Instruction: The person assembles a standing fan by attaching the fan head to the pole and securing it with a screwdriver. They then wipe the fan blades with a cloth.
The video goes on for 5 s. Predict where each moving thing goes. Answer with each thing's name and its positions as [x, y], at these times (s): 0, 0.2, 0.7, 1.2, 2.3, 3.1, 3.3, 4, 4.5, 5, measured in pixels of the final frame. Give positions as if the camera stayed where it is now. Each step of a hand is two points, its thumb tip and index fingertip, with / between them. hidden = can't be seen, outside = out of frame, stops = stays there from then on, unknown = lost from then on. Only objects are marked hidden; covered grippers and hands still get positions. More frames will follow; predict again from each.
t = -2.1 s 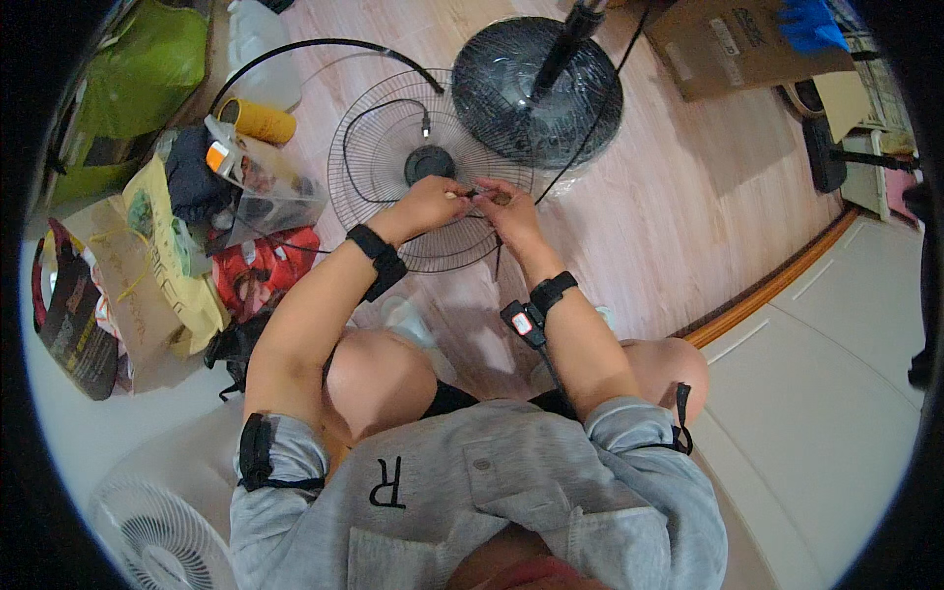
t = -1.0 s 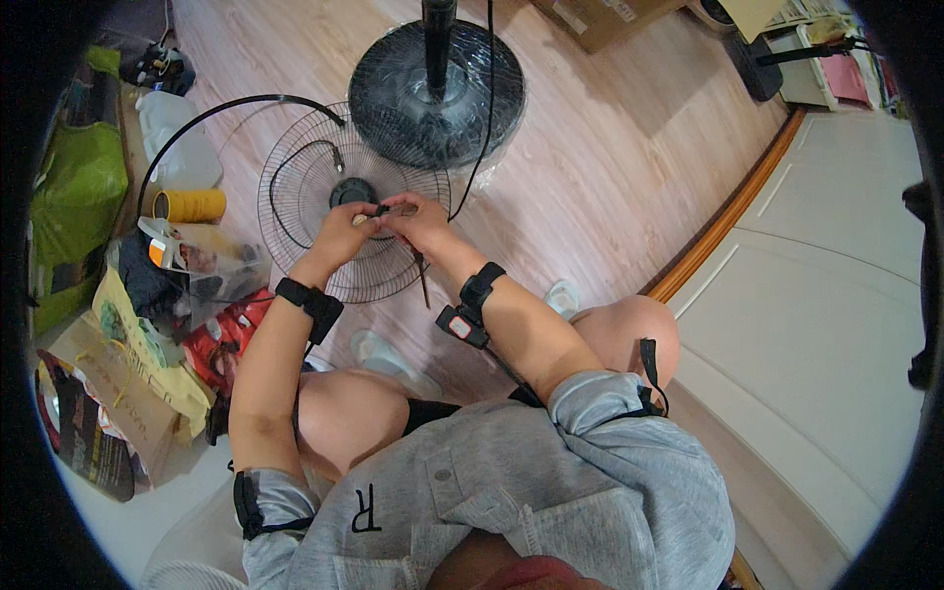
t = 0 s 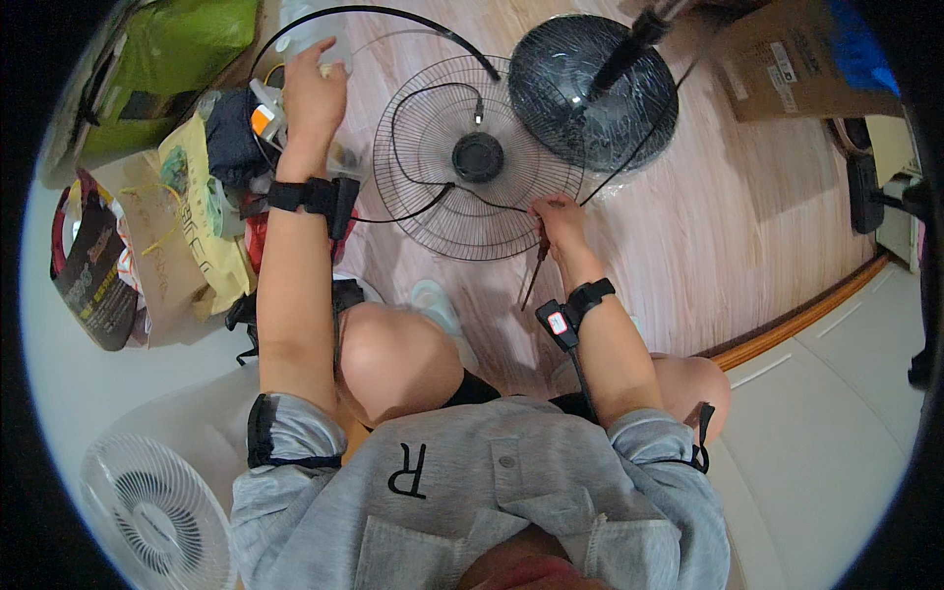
red-handled screwdriver: [541, 254] [529, 253] [512, 254] [513, 254] [534, 250] [571, 232] [591, 223] [532, 187] [515, 149] [493, 114]
black fan guard rim ring: [372, 115] [372, 115] [369, 119] [369, 125] [363, 102] [497, 155] [495, 152] [493, 155] [490, 127] [490, 124]
crumpled pale yellow cloth: [325, 69] [281, 82] hidden hidden [202, 130] hidden hidden hidden hidden hidden
left hand: [338, 62]/[331, 39] [293, 74]/[284, 52] [258, 107]/[243, 99] [256, 112]/[247, 101] [216, 113]/[195, 99] [373, 176]/[366, 167] [376, 179]/[366, 171] [376, 141]/[376, 136] [382, 89]/[388, 82] [375, 58]/[377, 55]
right hand: [532, 197]/[537, 200] [515, 198]/[518, 199] [489, 206]/[492, 208] [490, 209]/[493, 209] [526, 199]/[526, 201] [578, 188]/[574, 190] [607, 176]/[603, 176] [508, 134]/[511, 130] [481, 96]/[479, 92] [477, 79]/[478, 75]

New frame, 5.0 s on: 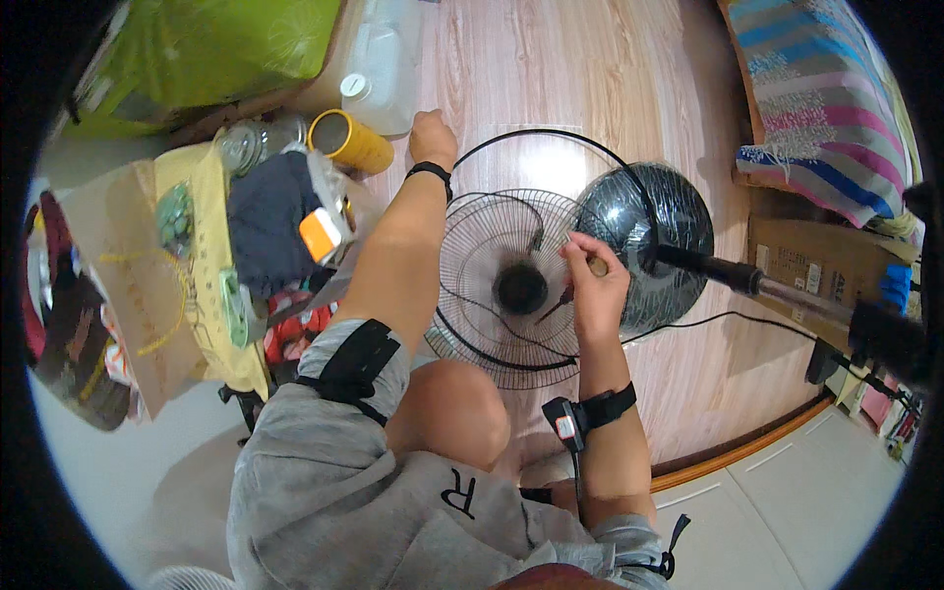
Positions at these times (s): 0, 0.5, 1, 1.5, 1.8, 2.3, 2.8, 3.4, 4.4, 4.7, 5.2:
red-handled screwdriver: [571, 292] [571, 295] [625, 294] [653, 340] [658, 352] [660, 340] [649, 335] [658, 332] [651, 328] [654, 327] [646, 328]
crumpled pale yellow cloth: hidden hidden [532, 194] [560, 300] [572, 308] [576, 308] [570, 305] [569, 307] [565, 299] [568, 305] [561, 301]
small metal screw: [562, 248] [564, 248] [610, 250] [631, 294] [636, 305] [634, 306] [624, 301] [633, 295] [625, 293] stops
left hand: [439, 120]/[439, 114] [432, 120]/[433, 119] [565, 168]/[564, 165] [620, 278]/[619, 262] [629, 291]/[628, 273] [631, 300]/[627, 284] [622, 287]/[615, 277] [629, 290]/[622, 287] [619, 287]/[615, 282] [621, 296]/[619, 289] [616, 289]/[613, 280]
right hand: [568, 246]/[568, 236] [567, 254]/[572, 249] [611, 261]/[615, 257] [636, 311]/[642, 302] [646, 328]/[650, 320] [647, 318]/[645, 313] [636, 312]/[632, 310] [641, 306]/[639, 305] [632, 305]/[633, 299] [637, 303]/[635, 302] [625, 308]/[632, 304]

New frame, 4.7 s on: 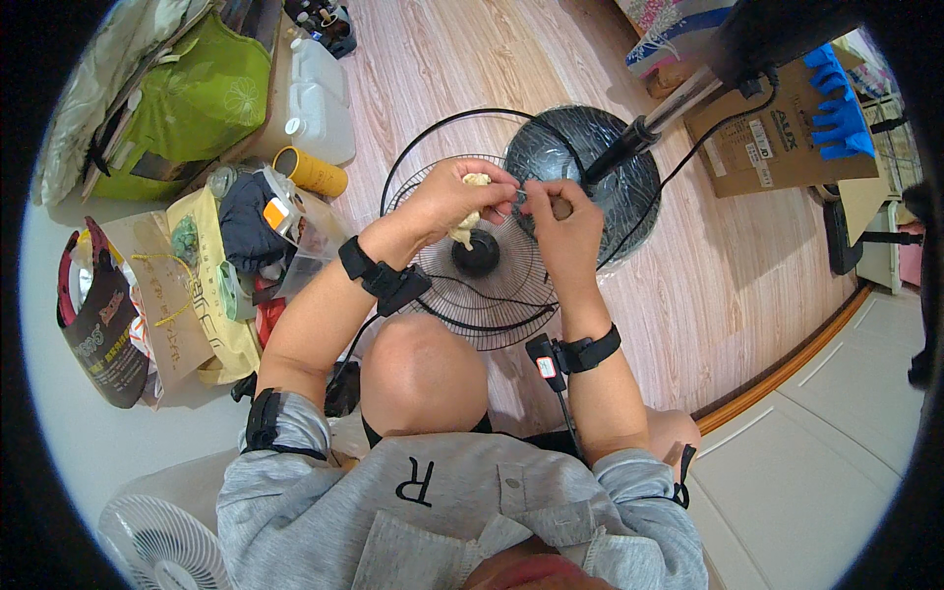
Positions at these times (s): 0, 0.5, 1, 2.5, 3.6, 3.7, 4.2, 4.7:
red-handled screwdriver: [561, 209] [549, 213] [541, 220] [640, 243] [641, 321] [646, 318] [642, 251] [499, 226]
crumpled pale yellow cloth: [468, 214] [463, 214] [458, 215] [539, 215] hidden hidden hidden hidden
small metal screw: [521, 192] [513, 193] [514, 191] [590, 210] hidden hidden hidden hidden
left hand: [509, 189]/[512, 188] [504, 186]/[506, 184] [500, 186]/[501, 187] [586, 207]/[581, 210] [602, 288]/[603, 290] [610, 286]/[609, 284] [614, 254]/[607, 244] [488, 243]/[474, 230]
right hand: [528, 190]/[531, 194] [516, 197]/[527, 195] [513, 201]/[526, 197] [596, 212]/[601, 211] [662, 288]/[662, 292] [667, 282]/[666, 284] [667, 205]/[677, 201] [711, 137]/[719, 122]

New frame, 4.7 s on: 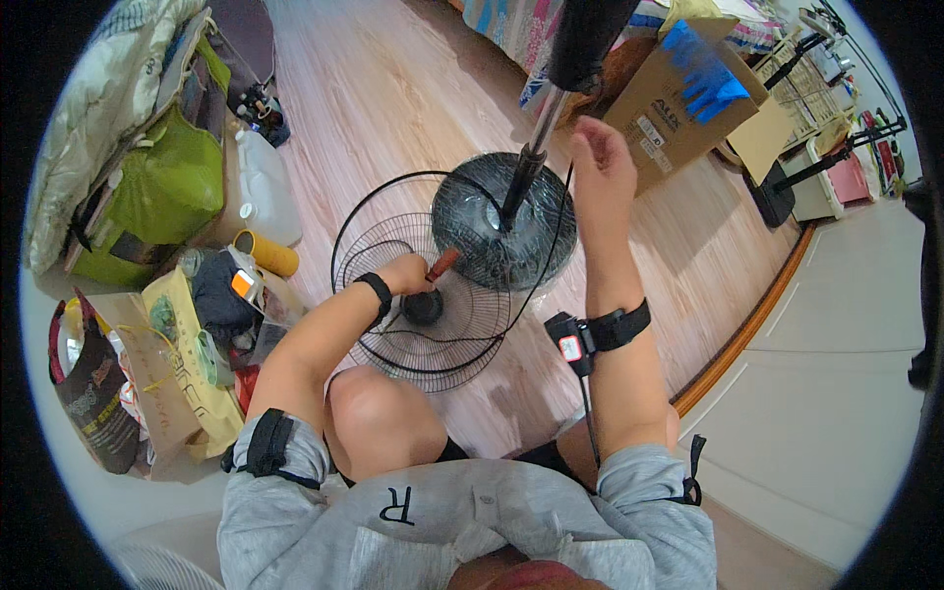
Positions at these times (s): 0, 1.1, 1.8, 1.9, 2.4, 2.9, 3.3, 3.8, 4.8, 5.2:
red-handled screwdriver: [435, 271] [448, 293] stops
black fan column with chrome pole: [587, 41] outside outside outside outside outside stops
left hand: [431, 292]/[417, 283] [583, 50]/[556, 19] [611, 50]/[579, 21] stops
right hand: [577, 137]/[582, 124] [586, 89]/[580, 97] [572, 106]/[586, 100] [574, 117]/[584, 111] [606, 86]/[568, 120] [603, 79]/[571, 101] [605, 79]/[564, 104] [599, 83]/[558, 107] [626, 85]/[555, 104] [649, 93]/[588, 88]

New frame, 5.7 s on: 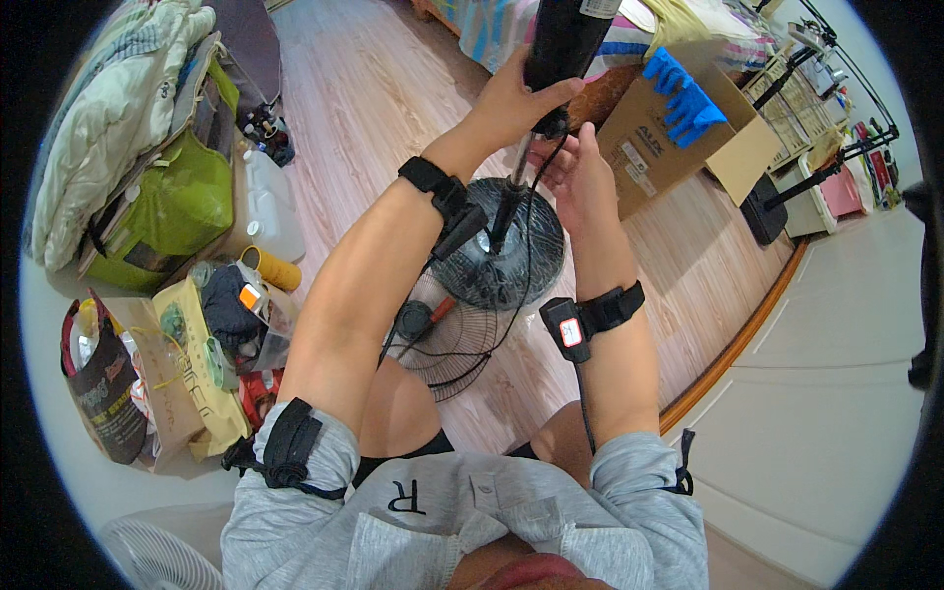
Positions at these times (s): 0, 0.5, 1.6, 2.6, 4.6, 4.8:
black fan column with chrome pole: [569, 41] outside [584, 2] [574, 29] [573, 51] [573, 49]
right hand: [588, 124]/[549, 130] [570, 125]/[558, 128] [578, 127]/[574, 126] [570, 126]/[555, 129] [547, 134]/[575, 130] [550, 134]/[580, 128]

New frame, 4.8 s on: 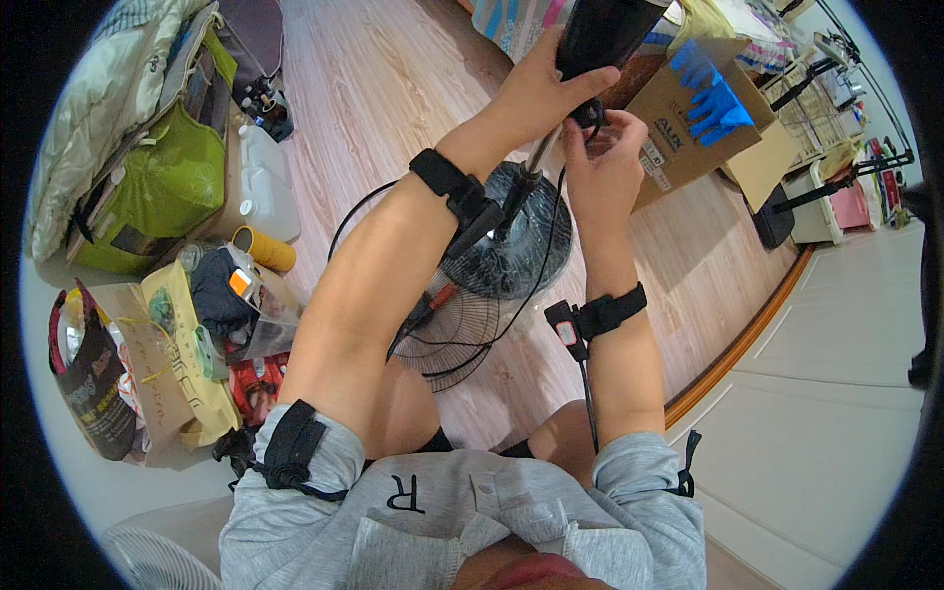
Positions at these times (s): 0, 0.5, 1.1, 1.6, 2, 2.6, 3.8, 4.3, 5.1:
black fan column with chrome pole: [608, 32] [632, 14] [631, 25] [625, 37] [624, 49] [617, 58] [601, 62] [602, 61] [564, 86]
left hand: [611, 77]/[584, 40] [600, 69]/[595, 37] [593, 107]/[583, 38] [621, 117]/[580, 42] [619, 107]/[603, 66] [622, 105]/[598, 76] [621, 97]/[603, 59] [615, 94]/[598, 71] [577, 141]/[567, 120]
right hand: [575, 122]/[607, 118] [579, 120]/[605, 116] [597, 111]/[581, 131] [518, 186]/[541, 172] [505, 180]/[515, 166] [512, 168]/[529, 170] [506, 179]/[524, 173] [507, 187]/[533, 184] [507, 194]/[535, 172]

